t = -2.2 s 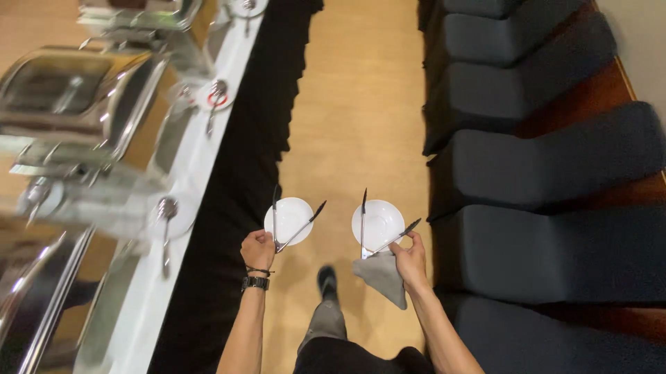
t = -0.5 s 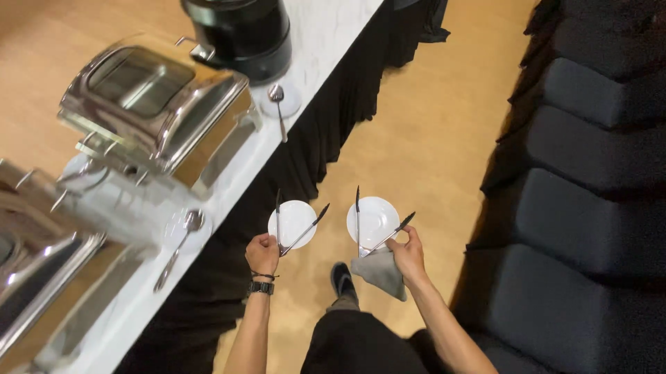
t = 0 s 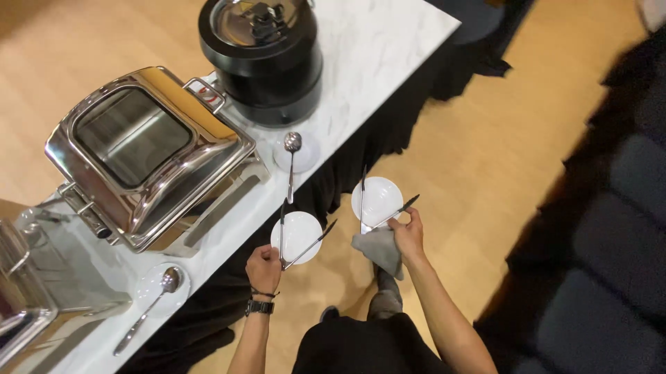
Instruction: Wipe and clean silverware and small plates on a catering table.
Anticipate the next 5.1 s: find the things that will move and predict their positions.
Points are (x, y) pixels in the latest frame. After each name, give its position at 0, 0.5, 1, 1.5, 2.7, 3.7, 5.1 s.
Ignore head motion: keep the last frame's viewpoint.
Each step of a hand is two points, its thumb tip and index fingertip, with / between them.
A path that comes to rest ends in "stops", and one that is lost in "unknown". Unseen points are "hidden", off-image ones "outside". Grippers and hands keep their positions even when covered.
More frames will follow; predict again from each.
small white plate: (297, 238) (355, 175) (360, 164) (367, 159) (399, 80) (395, 55) (395, 55)
small white plate: (377, 202) (383, 130) (370, 121) (363, 118) (371, 85) stops
black-tipped metal tongs: (296, 242) (354, 181) (359, 171) (367, 166) (395, 87) (396, 52) (396, 52)
black-tipped metal tongs: (376, 210) (370, 160) (353, 150) (346, 152) (366, 196) (366, 196) (325, 211)
grey cloth: (379, 249) (404, 161) (392, 148) (384, 147) (431, 101) (437, 92) (383, 247)
left hand: (273, 248)/(271, 247) (336, 197)/(333, 200) (344, 190)/(340, 194) (349, 186)/(345, 190) (378, 95)/(374, 99) (429, 78)/(413, 86) (369, 249)/(372, 251)
right hand: (390, 220)/(400, 208) (405, 135)/(408, 126) (389, 121)/(391, 114) (381, 120)/(384, 110) (428, 74)/(418, 81) (426, 91)/(421, 95) (338, 214)/(338, 208)

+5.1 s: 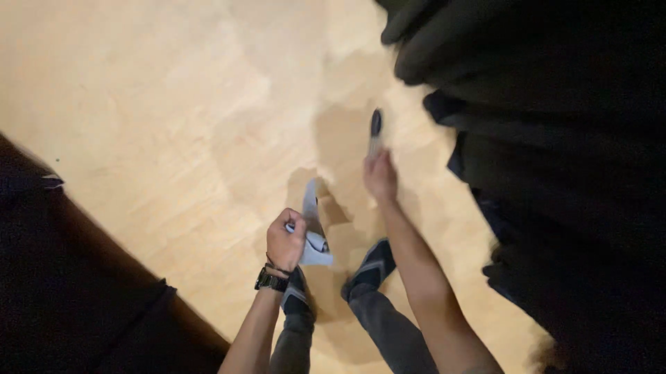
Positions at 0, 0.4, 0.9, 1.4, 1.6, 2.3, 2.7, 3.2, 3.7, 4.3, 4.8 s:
black-tipped metal tongs: (375, 140) (384, 245) (503, 199) (578, 145) (584, 142) (559, 140) (578, 139) stops
grey cloth: (312, 239) (395, 303) (549, 250) (576, 200) (581, 202) (528, 212) (561, 218) (624, 229) (654, 209) outside outside
left hand: (302, 217)/(302, 223) (392, 266)/(384, 258) (547, 212)/(530, 209) (571, 164)/(542, 154) (577, 164)/(549, 163) (529, 174)/(511, 174) (565, 179)/(547, 180) (643, 189)/(626, 180) outside/(655, 165) outside outside
right hand: (369, 158)/(378, 156) (388, 291)/(387, 269) (549, 251)/(556, 224) (627, 170)/(657, 137) (641, 164)/outside (623, 157)/(636, 132) (662, 172)/outside outside outside outside outside

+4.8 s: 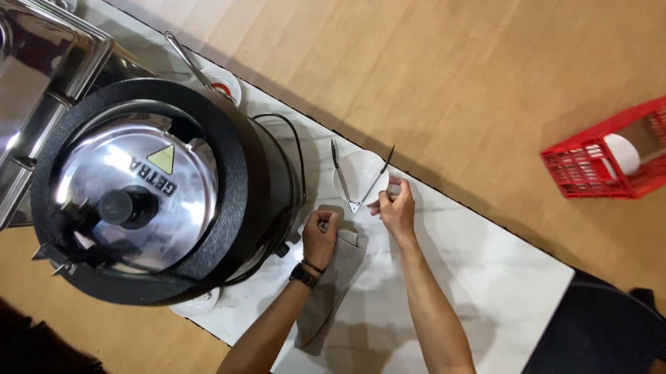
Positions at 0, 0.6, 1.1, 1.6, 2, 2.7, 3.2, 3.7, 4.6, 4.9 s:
small white plate: (361, 178) (313, 134) (294, 122) (284, 121) (293, 108) (323, 114) (365, 198) (328, 285) (168, 337) (165, 319)
black-tipped metal tongs: (357, 183) (312, 139) (298, 123) (290, 120) (300, 106) (328, 115) (367, 199) (330, 279) (171, 334) (168, 315)
grey cloth: (333, 283) (327, 267) (328, 265) (327, 266) (325, 268) (338, 277) (346, 304) (317, 337) outside (178, 363)
left hand: (335, 214)/(333, 216) (321, 204)/(310, 194) (323, 206)/(311, 193) (322, 207)/(310, 195) (323, 209)/(323, 209) (327, 217)/(324, 212) (329, 236)/(337, 238) (287, 288)/(306, 274) (157, 344)/(170, 329) (152, 331)/(166, 316)
right hand: (382, 190)/(387, 181) (337, 140)/(338, 133) (316, 125)/(318, 117) (310, 126)/(308, 106) (313, 124)/(319, 105) (339, 127)/(345, 115) (384, 215)/(391, 200) (349, 298)/(360, 280) (186, 351)/(203, 325) (186, 328)/(200, 304)

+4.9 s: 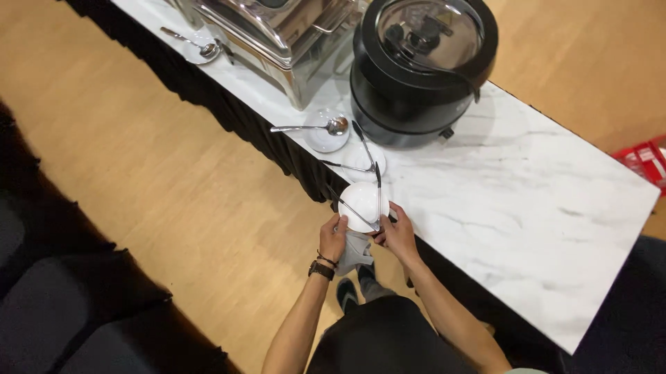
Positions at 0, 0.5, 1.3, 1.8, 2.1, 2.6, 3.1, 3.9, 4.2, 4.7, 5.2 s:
small white plate: (363, 207) (335, 181) (293, 148) (279, 144) (278, 143) (277, 140) (275, 139) (305, 150) (371, 179) (406, 183) (411, 175)
black-tipped metal tongs: (364, 205) (344, 173) (320, 108) (328, 103) (324, 101) (329, 100) (314, 100) (300, 82) stops
grey cloth: (355, 251) (339, 220) (286, 181) (262, 172) (260, 170) (258, 167) (256, 165) (267, 171) (293, 177) (324, 186) (328, 159)
left hand: (344, 216)/(347, 212) (319, 191)/(319, 188) (272, 151)/(276, 151) (257, 141)/(263, 143) (256, 140)/(263, 141) (255, 138)/(261, 142) (253, 135)/(261, 138) (280, 140)/(287, 140) (309, 150)/(317, 147) (330, 158)/(334, 159) (323, 128)/(333, 137)
right hand: (381, 217)/(386, 204) (350, 182)/(368, 159) (318, 130)/(343, 112) (322, 123)/(350, 113) (318, 123)/(344, 113) (318, 112)/(345, 122) (316, 113)/(338, 125) (326, 155)/(327, 157) (383, 191)/(380, 193) (412, 200)/(421, 204) (332, 151)/(338, 149)

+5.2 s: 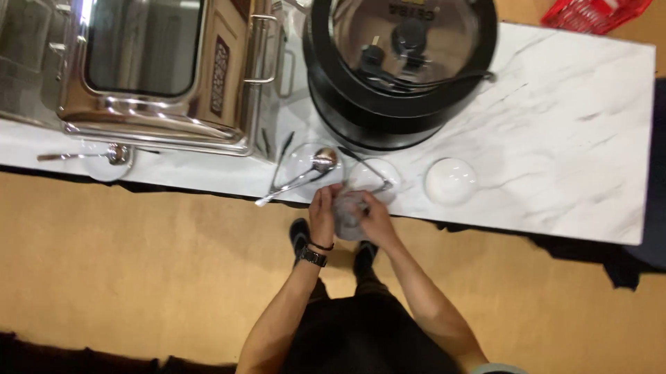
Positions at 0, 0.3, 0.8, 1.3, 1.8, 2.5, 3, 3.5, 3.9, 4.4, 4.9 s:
black-tipped metal tongs: (288, 169) (250, 144) (242, 137) (249, 142) (223, 137) (211, 159) (192, 156) (184, 157) (215, 162) (233, 184) (230, 184)
grey cloth: (350, 215) (328, 196) (288, 165) (285, 167) (290, 174) (269, 181) (291, 177) (270, 171) (296, 177) (308, 181) (292, 183)
left hand: (325, 188)/(339, 187) (280, 172)/(277, 161) (270, 168)/(268, 154) (271, 172)/(269, 164) (250, 167)/(255, 157) (237, 186)/(247, 173) (227, 180)/(228, 173) (228, 179)/(229, 172) (248, 182)/(248, 180) (262, 191)/(261, 187) (255, 188)/(251, 184)
right hand: (347, 204)/(349, 193) (340, 173)/(341, 168) (285, 144)/(313, 145) (291, 144)/(304, 142) (317, 164)/(316, 154) (275, 153)/(287, 157) (332, 145)/(310, 146) (268, 156)/(286, 147) (291, 159)/(308, 150) (302, 163)/(324, 154) (287, 153)/(315, 142)

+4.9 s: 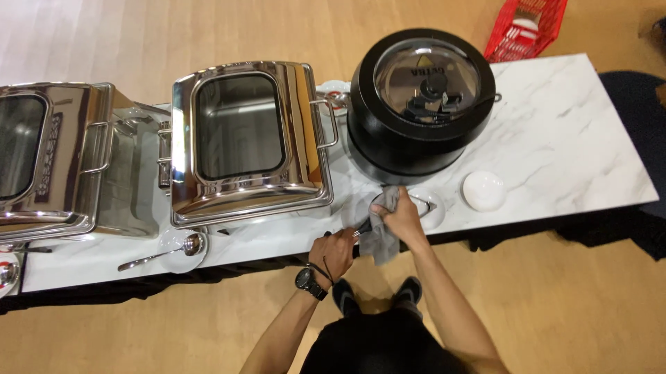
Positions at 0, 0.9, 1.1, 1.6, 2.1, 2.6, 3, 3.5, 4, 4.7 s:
black-tipped metal tongs: (351, 234) (319, 232) (323, 236) (315, 232) (312, 222) (312, 221) (346, 240) (434, 220) (409, 238) (377, 220)
black-tipped metal tongs: (418, 206) (418, 206) (418, 206) (418, 206) (418, 206) (418, 206) (418, 206) (418, 206) (418, 206) (472, 197)
grey cloth: (381, 229) (364, 221) (360, 228) (374, 258) (375, 264) (372, 264) (374, 261) (451, 266) (466, 247) (457, 239)
left hand: (355, 239)/(349, 238) (321, 238)/(319, 233) (329, 245)/(326, 240) (324, 239)/(319, 237) (321, 234)/(321, 225) (311, 236)/(317, 224) (351, 253)/(357, 250) (443, 240)/(428, 211) (421, 248)/(399, 221) (378, 241)/(363, 203)
right hand: (372, 205)/(389, 191) (400, 197)/(374, 189) (364, 208)/(367, 203) (373, 224)/(375, 229) (377, 232)/(377, 230) (375, 230)/(375, 227) (368, 230)/(369, 213) (439, 243)/(431, 225) (455, 235)/(451, 209) (453, 226)/(448, 222)

